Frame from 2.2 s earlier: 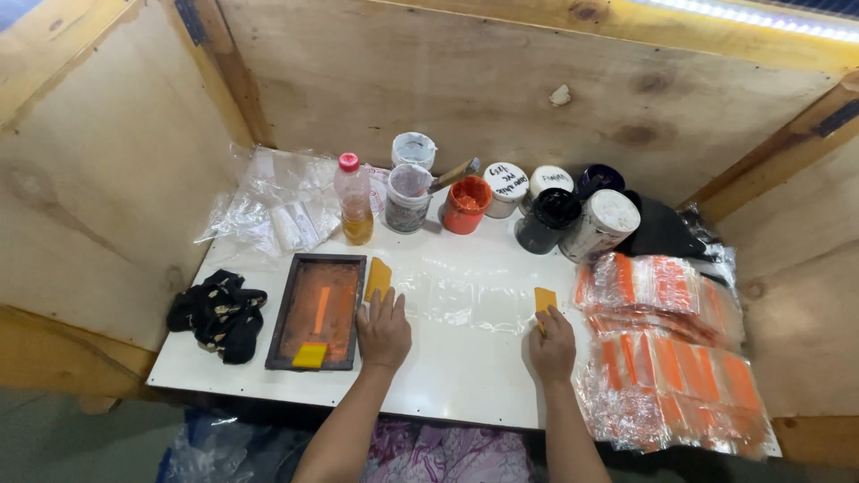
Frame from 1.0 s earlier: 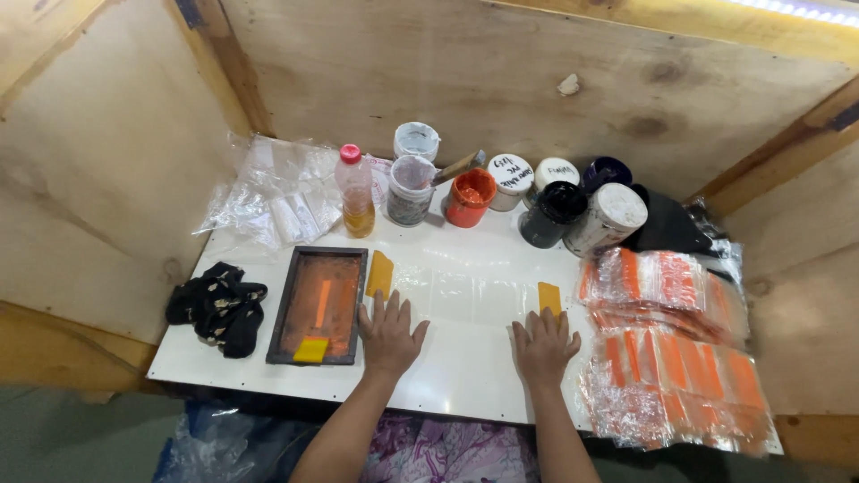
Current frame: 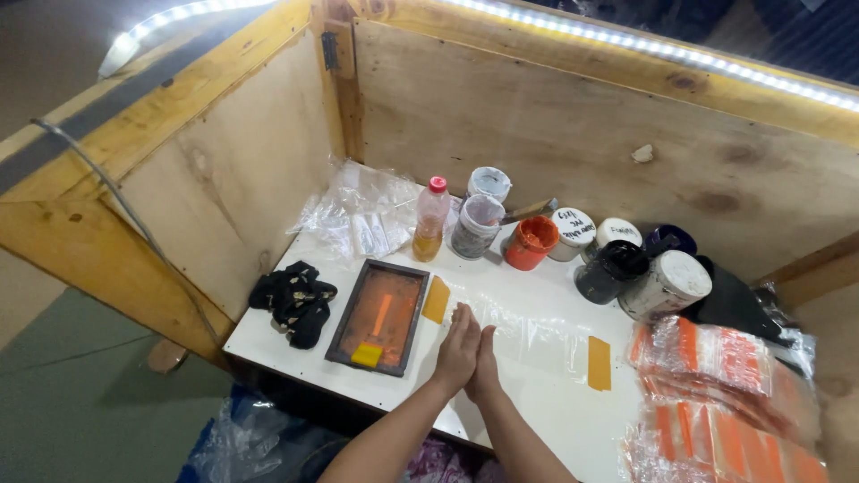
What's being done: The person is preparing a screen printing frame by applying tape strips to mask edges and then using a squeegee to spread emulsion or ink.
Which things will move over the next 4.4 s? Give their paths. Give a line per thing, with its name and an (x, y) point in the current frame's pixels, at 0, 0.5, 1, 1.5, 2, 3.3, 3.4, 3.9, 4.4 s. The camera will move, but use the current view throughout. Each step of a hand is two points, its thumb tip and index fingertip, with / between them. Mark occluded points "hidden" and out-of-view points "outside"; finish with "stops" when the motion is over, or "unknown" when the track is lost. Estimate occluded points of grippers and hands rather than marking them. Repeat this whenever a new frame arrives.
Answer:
dark screen printing frame with orange mesh: (380, 317) (385, 315) (445, 310) (572, 348) (579, 356) stops
small yellow squeegee: (366, 354) (366, 354) (366, 354) (366, 354) (366, 354) (366, 354) (366, 354) (366, 354) (574, 398)
left hand: (470, 322)/(461, 306) (348, 307)/(344, 298) (419, 321)/(405, 301) (540, 399)/(534, 338) (553, 403)/(551, 342) (557, 403)/(548, 359) (557, 404)/(548, 360) (560, 392)/(555, 364) (552, 396)/(547, 372)
right hand: (492, 326)/(462, 307) (419, 331)/(425, 323) (468, 341)/(478, 324) (619, 374)/(624, 364) (623, 381)/(626, 375) (623, 375)/(613, 375) (621, 377)/(613, 378) (594, 376)/(598, 388) (580, 395)/(602, 381)

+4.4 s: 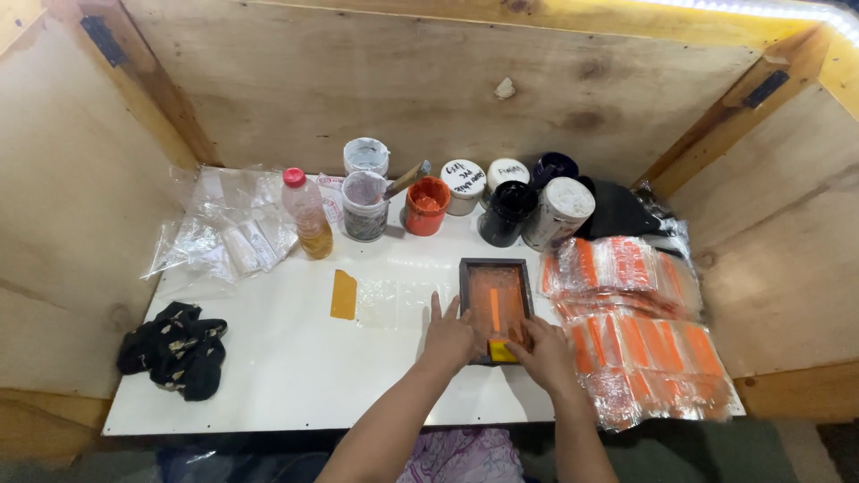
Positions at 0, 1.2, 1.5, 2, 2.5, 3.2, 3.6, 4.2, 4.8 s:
small yellow squeegee: (501, 350) (507, 351) (510, 340) (500, 297) (501, 312) (497, 316) (507, 343) (495, 301) (514, 283)
right hand: (506, 345)/(525, 323) (523, 353)/(515, 349) (515, 340)/(518, 336) (498, 298)/(499, 294) (510, 315)/(505, 310) (503, 338)/(505, 319) (519, 345)/(515, 343) (501, 305)/(497, 301) (519, 283)/(521, 287)

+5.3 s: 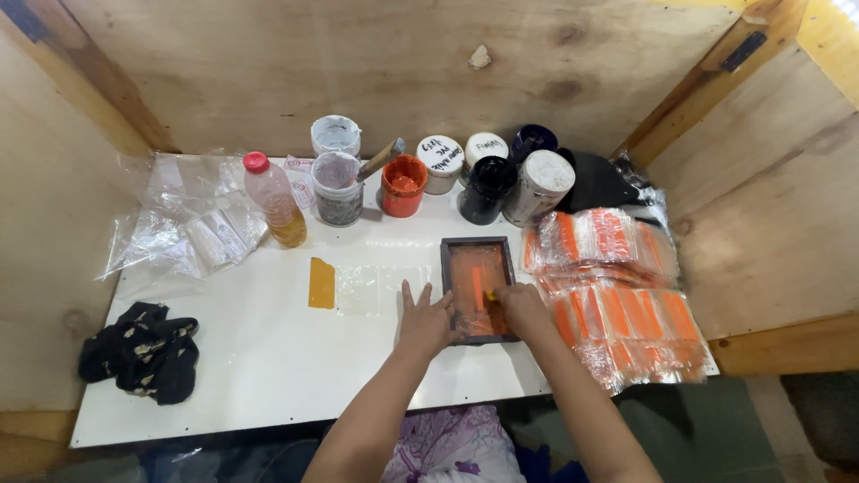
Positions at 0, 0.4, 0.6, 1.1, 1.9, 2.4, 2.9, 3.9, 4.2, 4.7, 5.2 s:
small yellow squeegee: (493, 297) (477, 266) (471, 264) (487, 319) (479, 321) (486, 260) (495, 301) (480, 343) (471, 375) (481, 371) (481, 371)
left hand: (464, 334)/(453, 308) (465, 337)/(453, 311) (463, 336)/(452, 311) (467, 336)/(456, 310) (464, 337)/(455, 308) (463, 338)/(454, 309) (464, 337)/(453, 309) (466, 338)/(454, 308) (446, 332)/(436, 295) (438, 330)/(419, 296) (439, 333)/(420, 301)
right hand: (509, 305)/(500, 301) (486, 269)/(479, 266) (479, 272)/(471, 270) (489, 323)/(483, 317) (492, 320)/(484, 317) (493, 256)/(483, 256) (496, 302)/(495, 302) (493, 328)/(486, 326) (499, 347)/(486, 328) (516, 321)/(528, 313) (512, 320)/(517, 317)

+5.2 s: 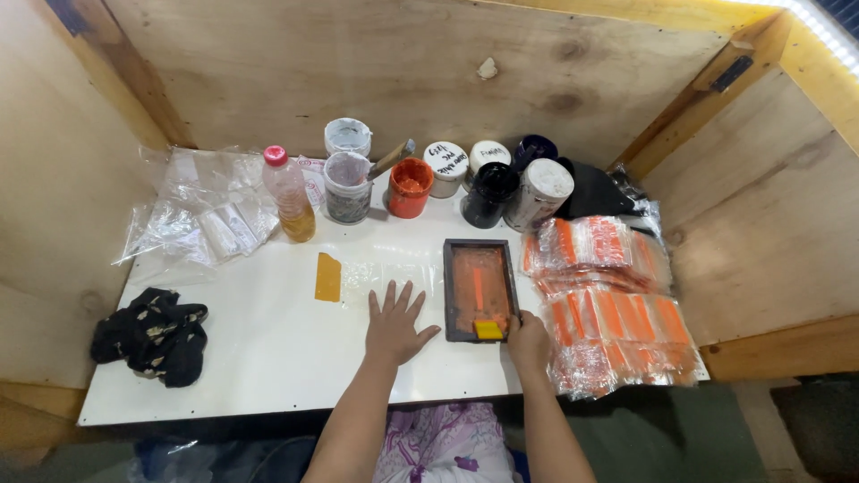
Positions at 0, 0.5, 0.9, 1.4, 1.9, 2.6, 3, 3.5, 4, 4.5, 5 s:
dark screen printing frame with orange mesh: (479, 290) (482, 287) (486, 286) (517, 275) (488, 277) (488, 280) (498, 273) (485, 279) (448, 285) (446, 285) (436, 281)
left hand: (442, 325)/(423, 296) (439, 327)/(422, 296) (439, 328)/(422, 297) (429, 321)/(413, 291) (415, 317)/(404, 297) (394, 308)/(376, 289) (409, 316)/(396, 296) (412, 318)/(400, 297) (437, 345)/(418, 307) (434, 336)/(419, 306) (423, 333)/(406, 298)
right hand: (511, 319)/(515, 318) (515, 320)/(515, 318) (518, 319)/(519, 318) (551, 311)/(554, 307) (522, 312)/(526, 308) (517, 316)/(520, 311) (523, 315)/(526, 311) (516, 313)/(520, 309) (484, 310)/(487, 310) (484, 313)/(485, 310) (469, 308)/(474, 304)

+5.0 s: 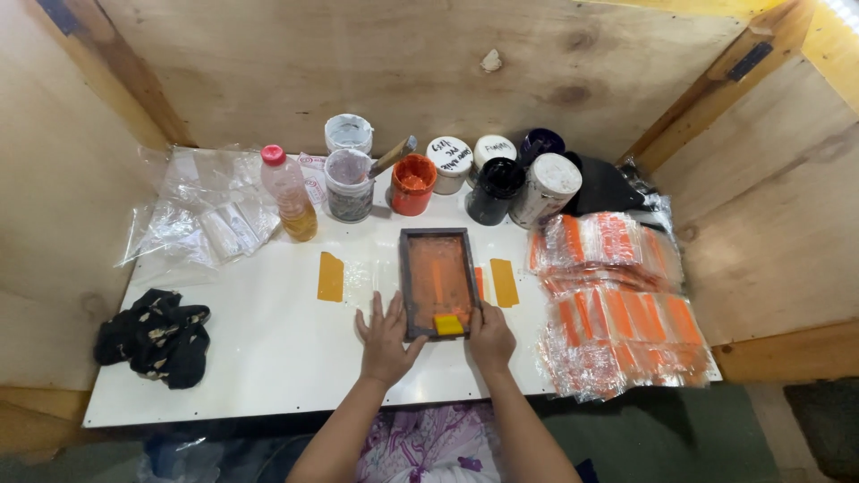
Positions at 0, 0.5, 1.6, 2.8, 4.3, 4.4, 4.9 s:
dark screen printing frame with orange mesh: (439, 283) (452, 284) (450, 286) (452, 293) stops
small yellow squeegee: (448, 325) (448, 325) (448, 325) (454, 336) (449, 326) (449, 327) (460, 312)
left hand: (426, 336)/(409, 300) (439, 335)/(423, 303) (427, 328)/(409, 303) (441, 326)/(431, 290) (436, 342)/(428, 287) (433, 340)/(428, 287) (428, 350)/(425, 291)
right hand: (473, 310)/(478, 306) (490, 312)/(492, 310) (489, 313)/(499, 306) (458, 344)/(457, 335) (460, 324)/(458, 322) (452, 326)/(461, 326) (469, 310)/(469, 306)

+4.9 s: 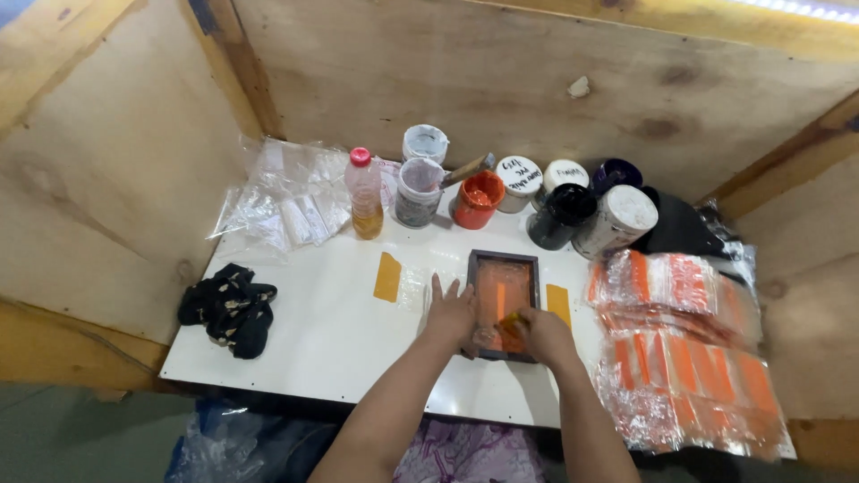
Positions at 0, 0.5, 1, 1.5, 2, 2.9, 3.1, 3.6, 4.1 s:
small yellow squeegee: (510, 323) (515, 332) (507, 322) (501, 288) (510, 297) (501, 332) (505, 277) (502, 327) (500, 286)
right hand: (515, 324)/(515, 320) (521, 337)/(522, 338) (512, 315)/(512, 315) (503, 288)/(503, 288) (517, 308)/(511, 300) (510, 337)/(505, 330) (511, 282)/(505, 277) (516, 331)/(504, 329) (507, 286)/(503, 291)

